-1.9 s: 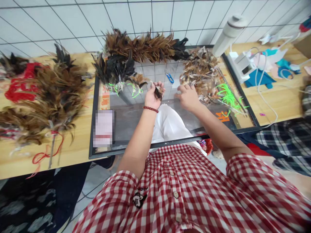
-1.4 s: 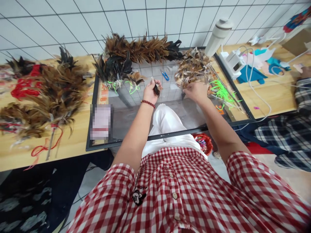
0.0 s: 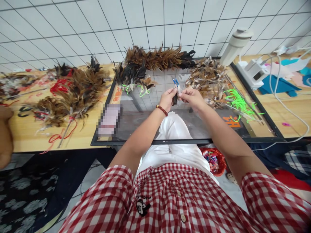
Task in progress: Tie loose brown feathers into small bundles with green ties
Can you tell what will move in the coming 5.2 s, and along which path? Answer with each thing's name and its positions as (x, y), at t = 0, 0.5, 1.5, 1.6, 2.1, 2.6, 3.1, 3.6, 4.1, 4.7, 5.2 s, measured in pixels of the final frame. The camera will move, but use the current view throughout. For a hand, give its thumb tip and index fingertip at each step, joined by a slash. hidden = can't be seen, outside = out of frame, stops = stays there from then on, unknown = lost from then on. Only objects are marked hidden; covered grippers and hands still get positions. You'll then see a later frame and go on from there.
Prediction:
single brown feather: hidden hidden hidden hidden (189, 105) (192, 101) (185, 97) hidden hidden hidden hidden
left hand: (179, 87)/(179, 91) (182, 90)/(181, 95) (187, 91)/(185, 97) (183, 89)/(182, 94) (177, 88)/(178, 92) (183, 92)/(185, 96) (184, 92)/(185, 97) (179, 87)/(180, 93) (178, 85)/(178, 92) (183, 88)/(182, 92) (181, 87)/(180, 94)
right hand: (176, 94)/(181, 98) (183, 88)/(184, 88) (182, 86)/(184, 90) (187, 85)/(188, 87) (196, 107)/(195, 106) (199, 105)/(197, 106) (187, 95)/(184, 94) (185, 96)/(184, 94) (183, 87)/(186, 91) (181, 92)/(180, 94) (183, 89)/(181, 88)

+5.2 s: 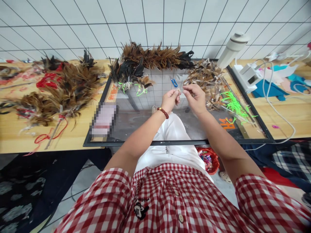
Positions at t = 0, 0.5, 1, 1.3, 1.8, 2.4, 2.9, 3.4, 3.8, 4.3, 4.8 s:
single brown feather: hidden hidden hidden hidden hidden hidden hidden hidden hidden (184, 90) (179, 94)
left hand: (180, 88)/(179, 95) (185, 93)/(181, 101) (187, 96)/(185, 100) (183, 94)/(183, 99) (181, 89)/(182, 89) (186, 92)/(183, 99) (173, 87)/(173, 92) (171, 88)/(172, 91) (170, 88)/(171, 91) (174, 89)/(175, 92) (178, 89)/(179, 91)
right hand: (182, 91)/(180, 89) (182, 94)/(179, 88) (183, 93)/(182, 95) (187, 89)/(181, 89) (190, 87)/(190, 92) (187, 86)/(184, 90) (191, 93)/(192, 92) (194, 90)/(195, 89) (189, 93)/(184, 95) (184, 90)/(187, 91) (175, 94)/(184, 93)

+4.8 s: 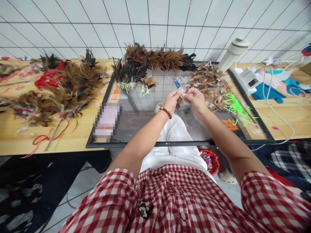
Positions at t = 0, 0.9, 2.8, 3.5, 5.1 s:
small bundle of brown feathers: (179, 100) (185, 103) hidden (180, 96) (179, 98)
single brown feather: hidden hidden (190, 88) (185, 95) hidden
left hand: (182, 90)/(183, 92) (191, 92)/(189, 99) unknown
right hand: (180, 95)/(189, 94) (186, 91)/(188, 96) (192, 85)/(194, 89) (184, 86)/(183, 87) (178, 89)/(183, 93)

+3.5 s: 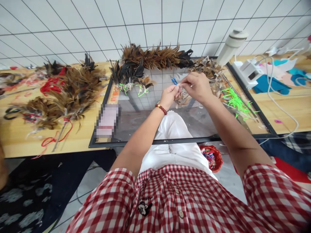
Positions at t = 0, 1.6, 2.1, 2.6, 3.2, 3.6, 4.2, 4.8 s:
small bundle of brown feathers: (177, 94) (176, 96) (171, 93) (169, 93) (178, 96) (177, 97) (172, 95) (172, 94)
right hand: (181, 84)/(180, 85) (175, 87)/(180, 91) (173, 94)/(177, 90) (182, 95)/(182, 94) (182, 90)/(182, 91) (180, 87)/(184, 91) (190, 89)/(190, 90) (195, 88)/(195, 88)

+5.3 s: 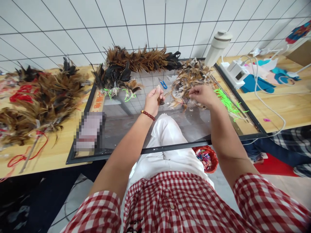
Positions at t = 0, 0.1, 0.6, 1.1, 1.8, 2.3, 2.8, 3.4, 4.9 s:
small bundle of brown feathers: (160, 99) (161, 100) (168, 99) (166, 101) (168, 103) (172, 101) (162, 98) (152, 96) (162, 109)
left hand: (161, 82)/(161, 93) (161, 82)/(161, 93) (172, 85)/(172, 91) (171, 89)/(167, 95) (172, 91)/(170, 98) (174, 91)/(173, 98) unknown
right hand: (191, 96)/(188, 96) (189, 97)/(185, 96) (179, 88)/(182, 89) (195, 72)/(191, 75) (206, 69)/(200, 71) (175, 81)/(176, 83) (175, 102)/(174, 100) (158, 95)/(157, 96) (164, 104)/(162, 99)

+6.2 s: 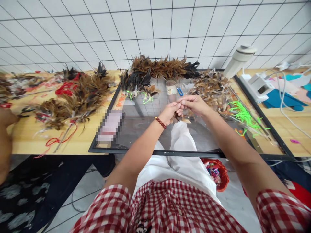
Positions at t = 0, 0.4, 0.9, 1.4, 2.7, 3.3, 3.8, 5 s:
small bundle of brown feathers: (177, 113) (179, 112) (179, 112) (178, 111) (182, 109) (186, 111) (173, 104) (177, 107)
left hand: (183, 103)/(182, 108) (184, 101)/(182, 108) (184, 102)/(183, 110) (184, 100)/(181, 106) (187, 98)/(186, 104) (193, 103)/(189, 109) (177, 90)/(176, 97) (179, 95)/(179, 100)
right hand: (180, 104)/(177, 102) (185, 98)/(184, 101) (182, 102)/(180, 103) (180, 100)/(180, 102) (184, 98)/(191, 103) (188, 102)/(186, 104) (190, 102)/(192, 102) (183, 103)/(186, 104)

